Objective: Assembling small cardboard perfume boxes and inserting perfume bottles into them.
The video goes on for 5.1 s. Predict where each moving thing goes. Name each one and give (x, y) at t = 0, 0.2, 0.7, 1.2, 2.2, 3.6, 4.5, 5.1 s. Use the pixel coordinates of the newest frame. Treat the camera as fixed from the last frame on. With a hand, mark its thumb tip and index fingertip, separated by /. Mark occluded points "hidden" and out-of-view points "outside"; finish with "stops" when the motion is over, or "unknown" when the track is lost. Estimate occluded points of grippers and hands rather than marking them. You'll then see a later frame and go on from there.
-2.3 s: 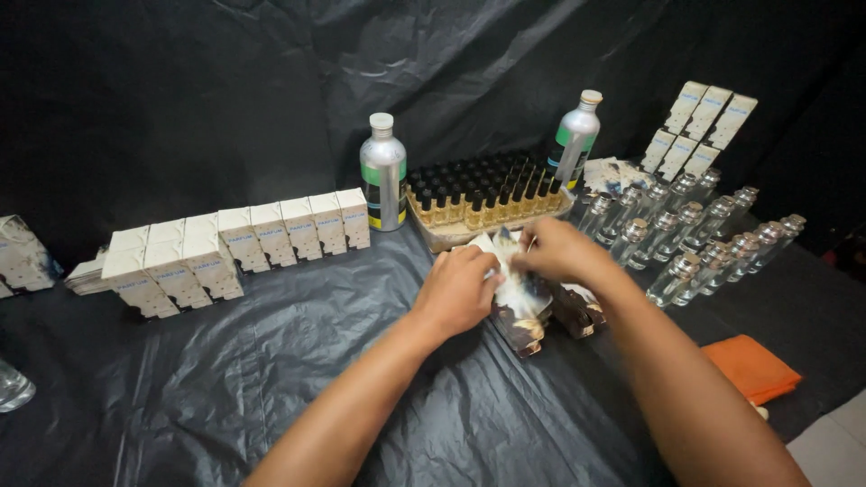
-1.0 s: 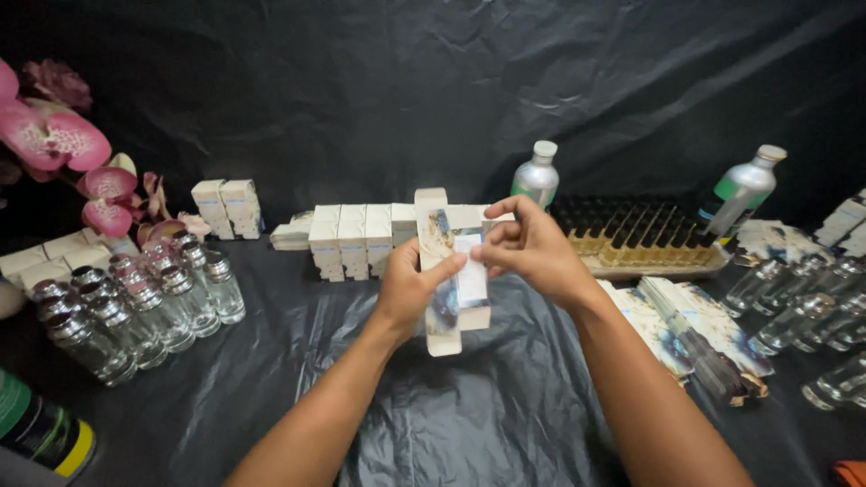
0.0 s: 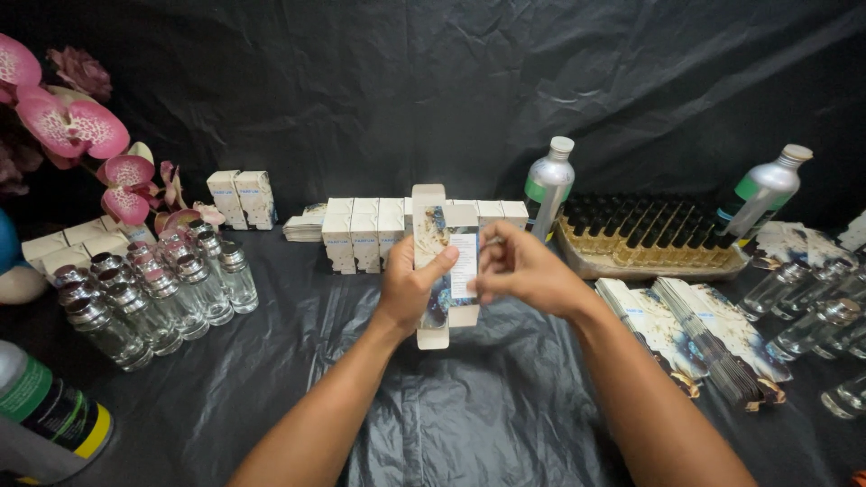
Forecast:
small printed cardboard perfume box: (444, 268) (452, 274) (441, 267) (439, 266) (455, 265) (439, 267) (457, 282) (442, 268)
left hand: (464, 243)/(455, 247) (479, 253)/(470, 256) (464, 245)/(456, 249) (459, 241)/(450, 247) (459, 261)/(454, 239) (447, 245)/(439, 257) (465, 260)/(455, 273) (446, 249)/(439, 262)
right hand: (470, 287)/(472, 251) (480, 252)/(494, 220) (463, 292)/(468, 253) (462, 285)/(469, 243) (492, 231)/(492, 207) (456, 284)/(463, 278) (471, 242)/(479, 247) (459, 270)/(463, 266)

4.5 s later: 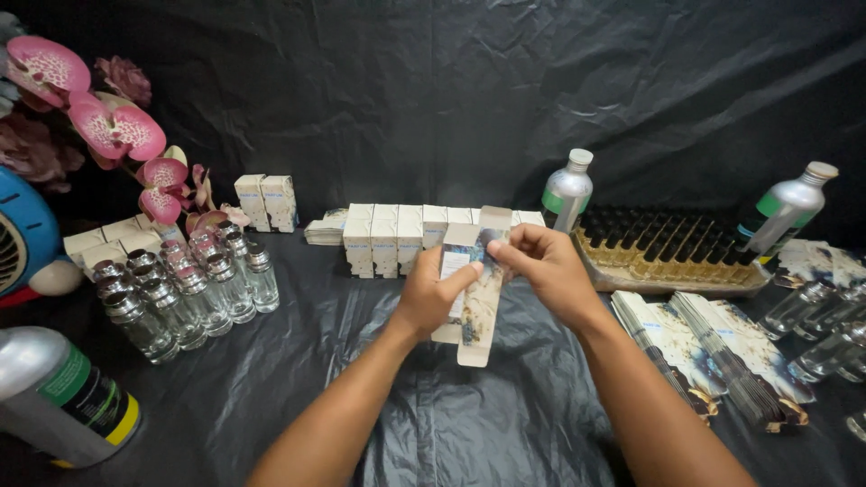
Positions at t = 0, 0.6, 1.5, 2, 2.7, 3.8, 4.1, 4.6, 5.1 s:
small printed cardboard perfume box: (474, 287) (459, 272) (465, 264) (469, 269) (456, 282) stops
left hand: (482, 265)/(472, 277) (464, 254)/(457, 266) (479, 249)/(466, 223) (483, 271)/(467, 251) (471, 288)/(451, 261) (473, 298)/(447, 253) stops
right hand: (489, 248)/(496, 253) (476, 275)/(480, 271) (480, 274)/(477, 276) (502, 234)/(497, 233) (450, 214)/(450, 217) (456, 227)/(454, 222) (468, 228)/(456, 223) stops

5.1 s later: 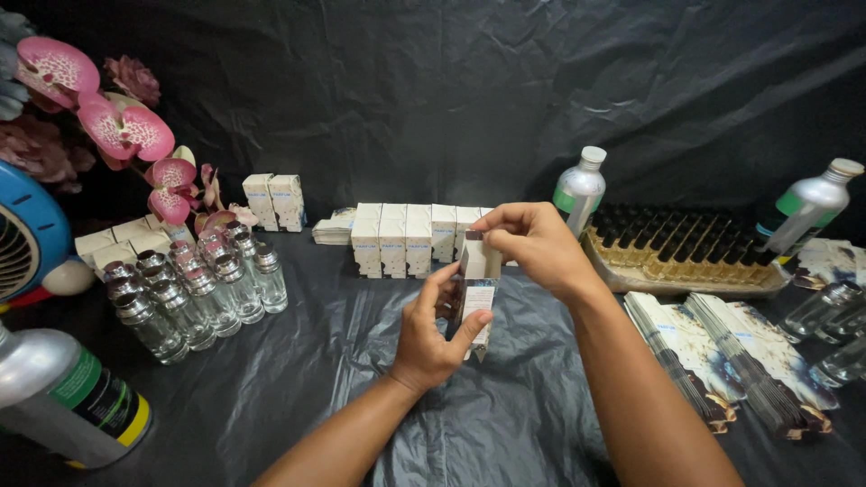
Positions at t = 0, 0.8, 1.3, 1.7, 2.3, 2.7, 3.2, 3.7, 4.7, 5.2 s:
small printed cardboard perfume box: (476, 299) (477, 299) (477, 299) (479, 300) (470, 299) (471, 302) (467, 305) (464, 307) (476, 283) (528, 306)
left hand: (487, 314)/(459, 265) (488, 314)/(460, 265) (488, 315)/(461, 265) (491, 317)/(464, 264) (486, 309)/(457, 250) (487, 306)/(474, 265) (481, 303)/(450, 259) (478, 297)/(459, 249) (485, 319)/(467, 285) (536, 333)/(523, 303)
right hand: (482, 240)/(470, 235) (479, 240)/(469, 234) (479, 240)/(471, 235) (480, 235)/(475, 231) (472, 262)/(468, 246) (477, 230)/(470, 233) (467, 263)/(467, 254) (467, 269)/(468, 257) (483, 301)/(481, 213) (584, 198)/(563, 218)

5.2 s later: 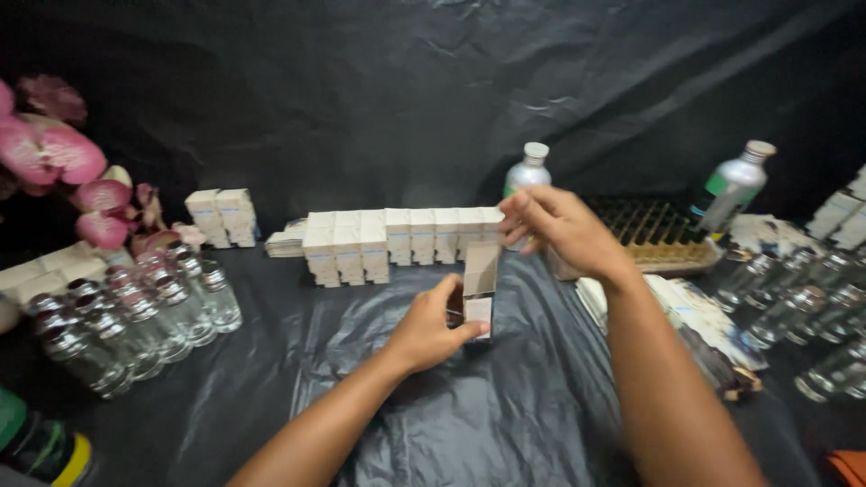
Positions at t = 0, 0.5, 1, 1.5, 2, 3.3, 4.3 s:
small printed cardboard perfume box: (478, 303) (561, 285) (575, 283) (510, 282) (427, 300) (411, 305) (410, 308)
small amber perfume bottle with black cap: (601, 250) (612, 248) (621, 247) (565, 199) (425, 271) hidden hidden
left hand: (486, 328)/(473, 300) (568, 310)/(553, 279) (588, 303)/(570, 270) (524, 300)/(504, 268) (439, 316)/(422, 280) (419, 312)/(400, 269) (419, 313)/(419, 280)
right hand: (517, 193)/(502, 214) (619, 237)/(614, 224) (622, 244)/(617, 237) (573, 184)/(575, 167) (433, 260)/(426, 253) (421, 274)/(418, 254) (401, 248)/(399, 252)

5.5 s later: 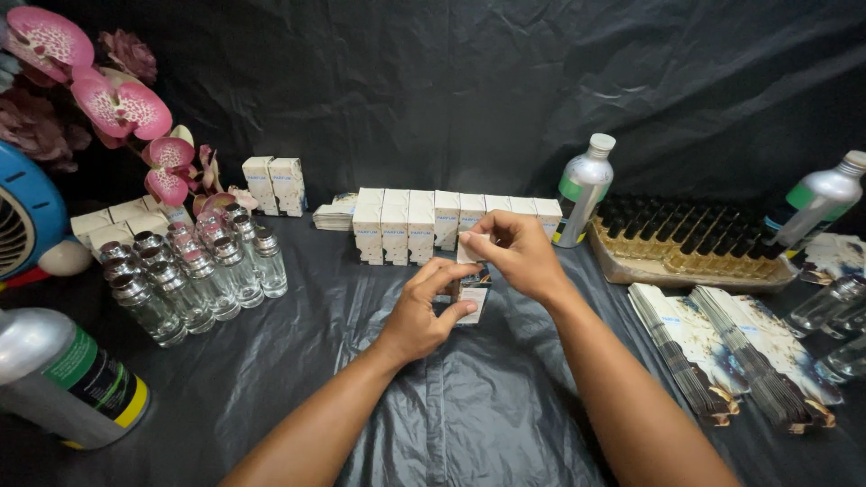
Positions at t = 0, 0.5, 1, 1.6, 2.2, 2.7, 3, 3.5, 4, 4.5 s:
left hand: (477, 303)/(481, 268) (476, 304)/(479, 269) (476, 303)/(480, 269) (477, 302)/(480, 268) (477, 303)/(481, 268) (473, 300)/(477, 266) (474, 300)/(477, 266) (472, 300)/(472, 268) (473, 299)/(457, 268) (467, 296)/(449, 263)
right hand: (466, 237)/(464, 236) (466, 237)/(465, 236) (464, 238)/(464, 236) (467, 236)/(463, 234) (472, 237)/(465, 234) (473, 236)/(465, 232) (463, 240)/(463, 234) (471, 256)/(461, 241) (470, 277)/(470, 267) (464, 289)/(468, 272)

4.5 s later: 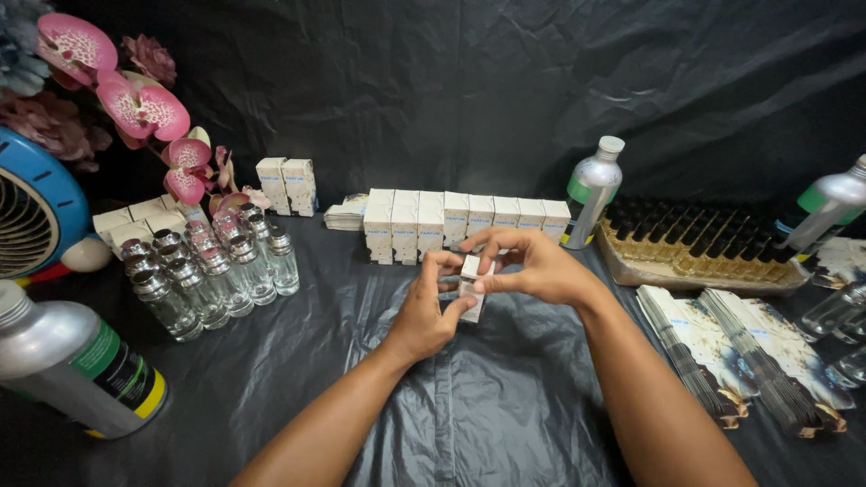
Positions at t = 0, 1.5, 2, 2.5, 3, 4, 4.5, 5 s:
small printed cardboard perfume box: (471, 289) (455, 240) (453, 242) (452, 242) (451, 245) (458, 241) stops
left hand: (476, 297)/(458, 265) (439, 246)/(441, 221) (445, 236)/(443, 220) (444, 237)/(442, 221) (445, 238)/(443, 221) (459, 226)/(449, 220) (609, 299)/(608, 291) (677, 344)/(666, 341)
right hand: (473, 290)/(477, 274) (462, 243)/(460, 226) (461, 252)/(456, 220) (456, 256)/(441, 191) (459, 253)/(447, 191) (493, 244)/(473, 181) (665, 285)/(668, 278) (687, 346)/(690, 307)

